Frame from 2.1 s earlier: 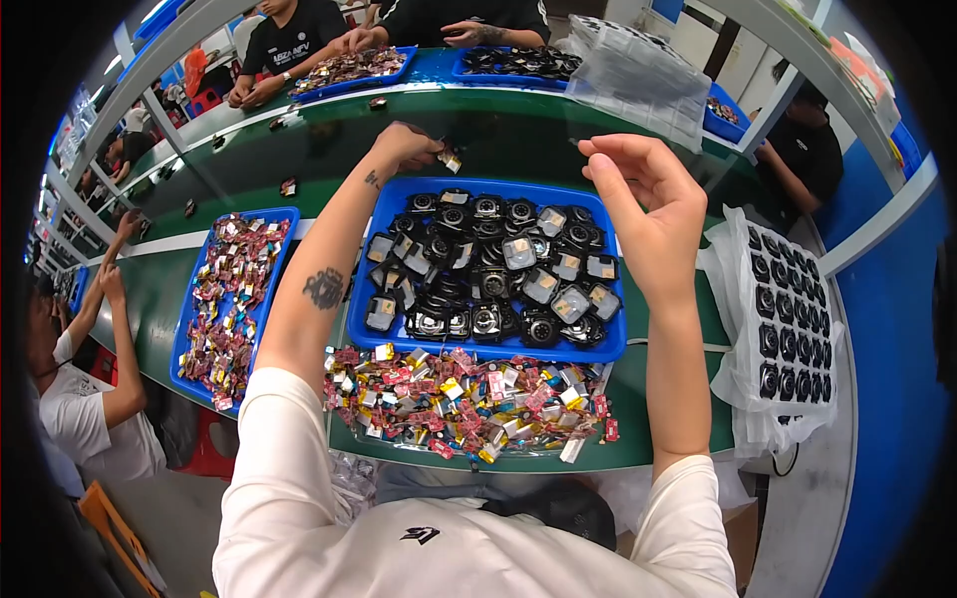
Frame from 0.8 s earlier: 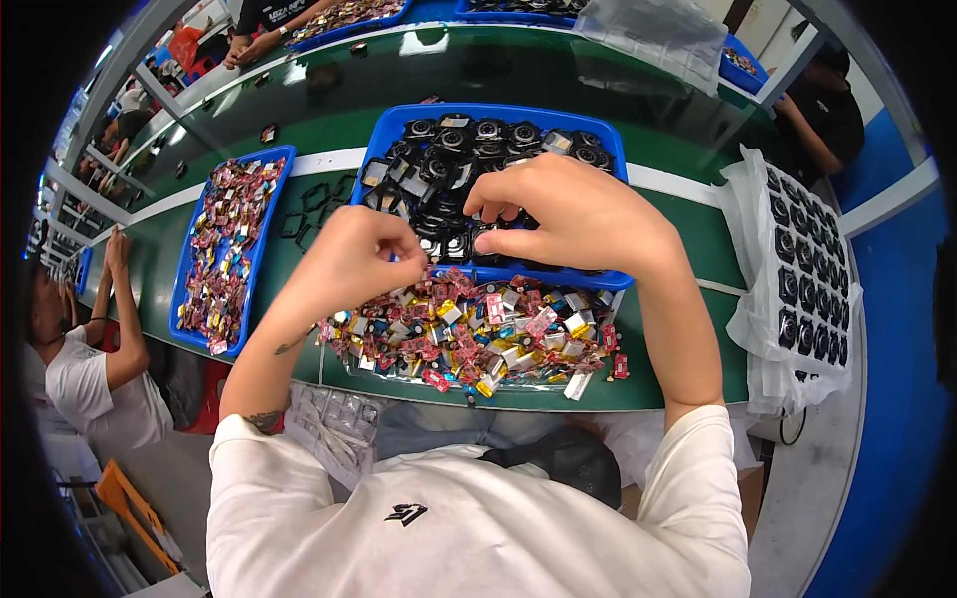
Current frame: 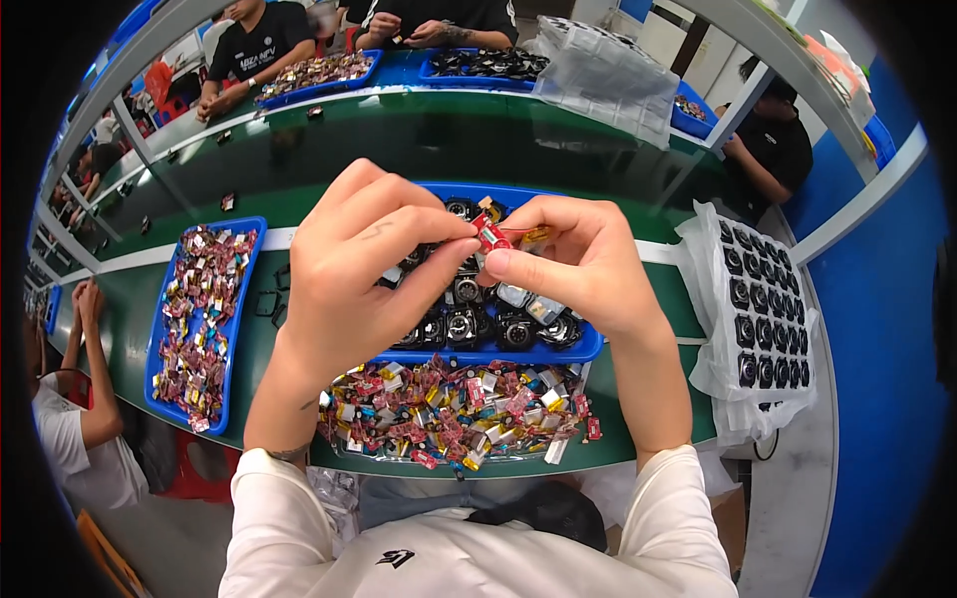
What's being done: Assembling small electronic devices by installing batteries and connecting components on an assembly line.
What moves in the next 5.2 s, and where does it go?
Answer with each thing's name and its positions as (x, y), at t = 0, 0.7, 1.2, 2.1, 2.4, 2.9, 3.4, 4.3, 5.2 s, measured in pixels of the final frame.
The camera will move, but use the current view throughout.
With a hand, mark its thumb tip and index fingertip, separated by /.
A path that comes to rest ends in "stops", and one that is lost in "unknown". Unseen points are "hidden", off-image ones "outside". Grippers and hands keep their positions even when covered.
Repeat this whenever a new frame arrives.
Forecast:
red circuit board with battery: (492, 235) (494, 238) (456, 231) (478, 238) (449, 195) (437, 220) (435, 219) (466, 217) (501, 200)
black watch case: hidden hidden hidden hidden (498, 249) (489, 209) (488, 214) (489, 211) (508, 215)
left hand: (458, 240)/(457, 225) (459, 233)/(476, 214) (459, 235)/(467, 220) (486, 222)/(482, 231) (462, 198)/(458, 205) (469, 215)/(462, 226) (467, 211)/(457, 223) (486, 217)/(479, 223) (486, 207)/(493, 217)
right hand: (488, 263)/(487, 249) (516, 215)/(490, 231) (522, 215)/(518, 206) (551, 215)/(549, 206) (510, 242)/(509, 224) (492, 220)/(484, 192) (491, 223)/(485, 200) (503, 206)/(498, 195) (519, 197)/(514, 176)

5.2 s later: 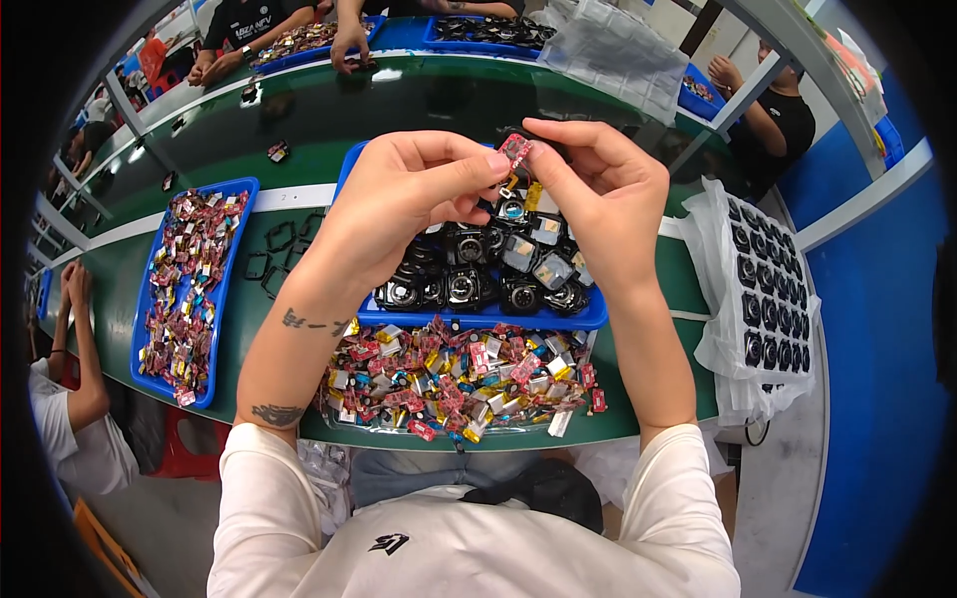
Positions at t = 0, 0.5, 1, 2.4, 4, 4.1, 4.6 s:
red circuit board with battery: (514, 151) (512, 145) (431, 138) hidden hidden hidden (310, 152)
black watch case: (522, 167) (515, 148) (431, 138) hidden hidden hidden (310, 152)
red circuit board with battery: hidden hidden hidden (467, 246) (569, 195) (569, 191) (561, 177)
left hand: (500, 156)/(505, 169) (511, 159)/(501, 150) (437, 135)/(422, 135) (445, 241)/(448, 159) (514, 214)/(550, 184) (517, 215)/(548, 187) (519, 193)/(515, 184)
right hand: (534, 149)/(530, 128) (533, 147)/(532, 132) (660, 106)/(649, 99) (503, 254)/(525, 227) (569, 191)/(571, 153) (571, 189)/(573, 151) (572, 179)/(587, 139)

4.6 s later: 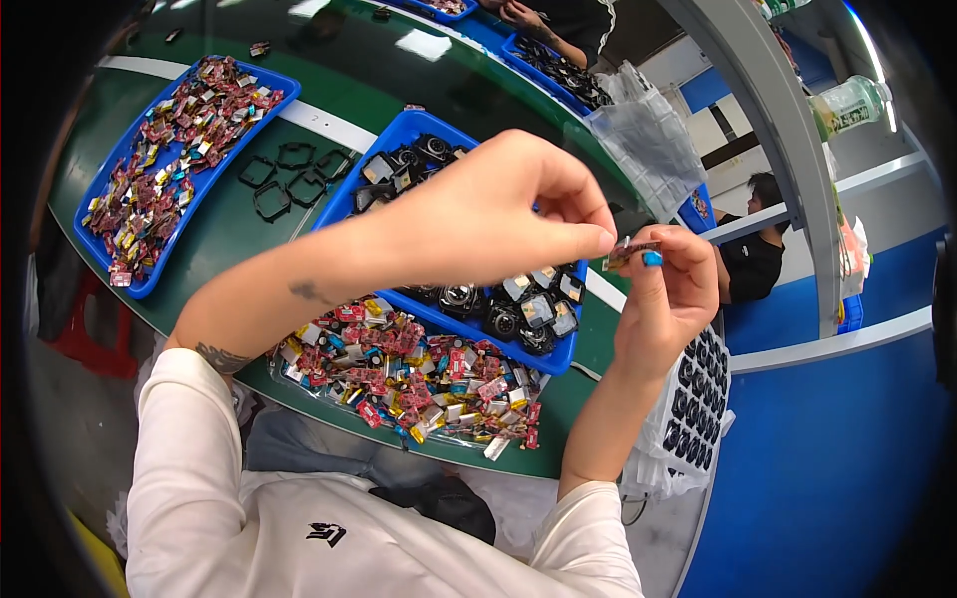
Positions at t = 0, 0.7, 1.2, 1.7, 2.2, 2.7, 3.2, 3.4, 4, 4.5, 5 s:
red circuit board with battery: (631, 250) (610, 237) (574, 223) (564, 217) (578, 227) (572, 185) (550, 187) (538, 200) (521, 195) (572, 212) (586, 230)
black watch case: hidden hidden hidden hidden hidden hidden (528, 264) (530, 236) (563, 225) (589, 227) (605, 239)
left hand: (596, 246)/(591, 236) (590, 251)/(579, 226) (581, 243)/(579, 235) (575, 235)/(571, 234) (589, 244)/(573, 248) (578, 195)/(570, 202) (574, 214)/(564, 219) (565, 220)/(552, 225) (547, 207)/(536, 203) (556, 199)/(552, 191) (574, 221)/(564, 217)
right hand: (636, 255)/(661, 232) (628, 229)/(641, 209) (627, 232)/(627, 218) (616, 236)/(594, 237) (628, 252)/(598, 256) (552, 256)/(542, 242) (533, 265)/(527, 251) (536, 244)/(533, 232) (562, 227)/(556, 199) (594, 219)/(592, 204) (593, 222)/(604, 213)

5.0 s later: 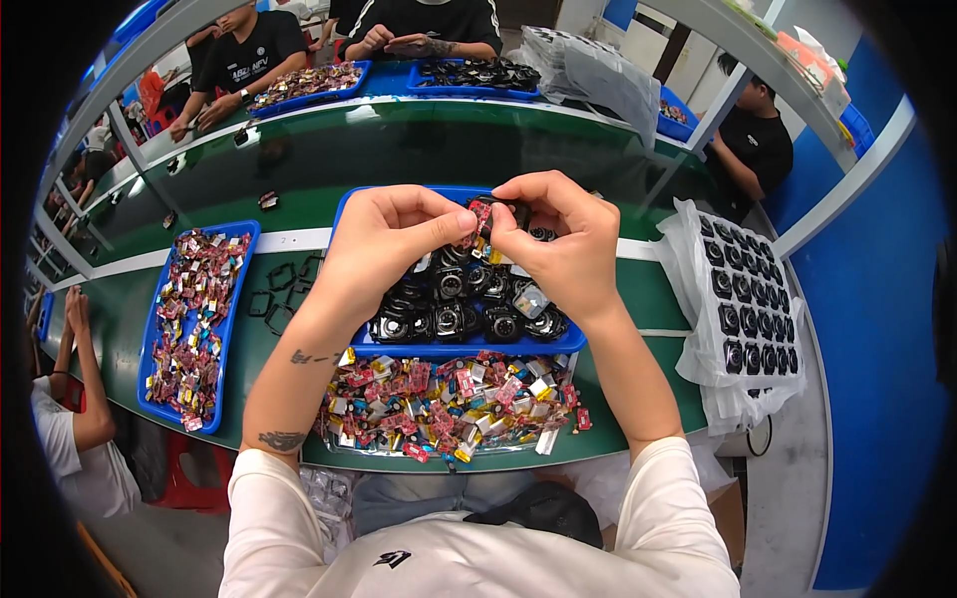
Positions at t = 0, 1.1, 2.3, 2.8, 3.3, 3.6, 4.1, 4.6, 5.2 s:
red circuit board with battery: (478, 221) (398, 168) (358, 182) stops
black watch case: (501, 218) (395, 166) (358, 182) stops
red circuit board with battery: hidden hidden (461, 387) (438, 337) (442, 341) (442, 329) (439, 311) hidden hidden
left hand: (467, 220)/(466, 219) (390, 159)/(378, 162) (448, 395)/(471, 370) (431, 342)/(434, 324) (415, 339)/(423, 337) (423, 325)/(427, 327) (427, 333)/(415, 329) (417, 288)/(407, 285) (439, 301)/(425, 289)
right hand: (493, 207)/(498, 193) (575, 162)/(569, 155) (522, 202)/(515, 190) (463, 340)/(468, 319) (448, 360)/(443, 340) (450, 331)/(451, 321) (446, 302)/(446, 304) (438, 299)/(427, 292) (439, 288)/(429, 277)

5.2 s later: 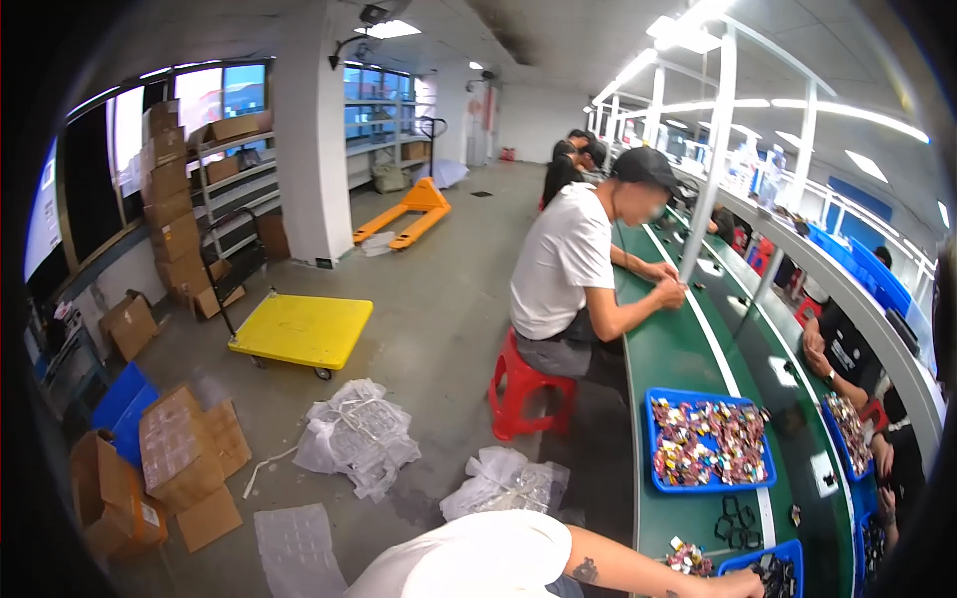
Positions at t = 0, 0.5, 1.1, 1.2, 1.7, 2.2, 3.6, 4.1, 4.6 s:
red circuit board with battery: hidden outside outside outside (793, 593) (798, 576) outside outside outside
left hand: outside outside outside outside outside (824, 579)/(817, 584) outside outside outside

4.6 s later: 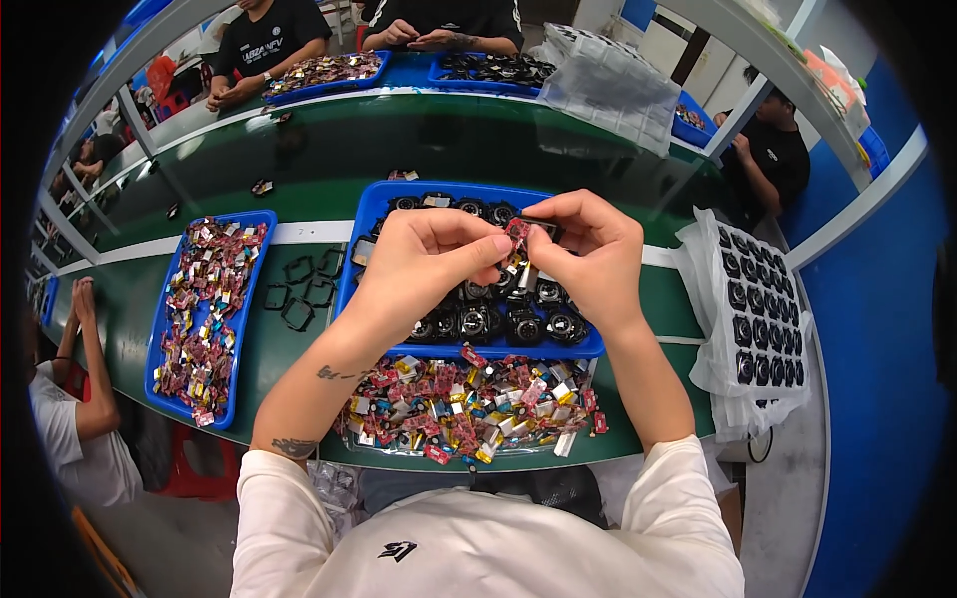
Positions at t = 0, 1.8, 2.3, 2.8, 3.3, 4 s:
red circuit board with battery: (517, 236) hidden (296, 188) stops
black watch case: (534, 235) hidden (296, 188) stops
left hand: (504, 242)/(505, 243) (147, 258)/(158, 270) unknown
right hand: (531, 227)/(531, 215) (692, 160)/(676, 159) unknown

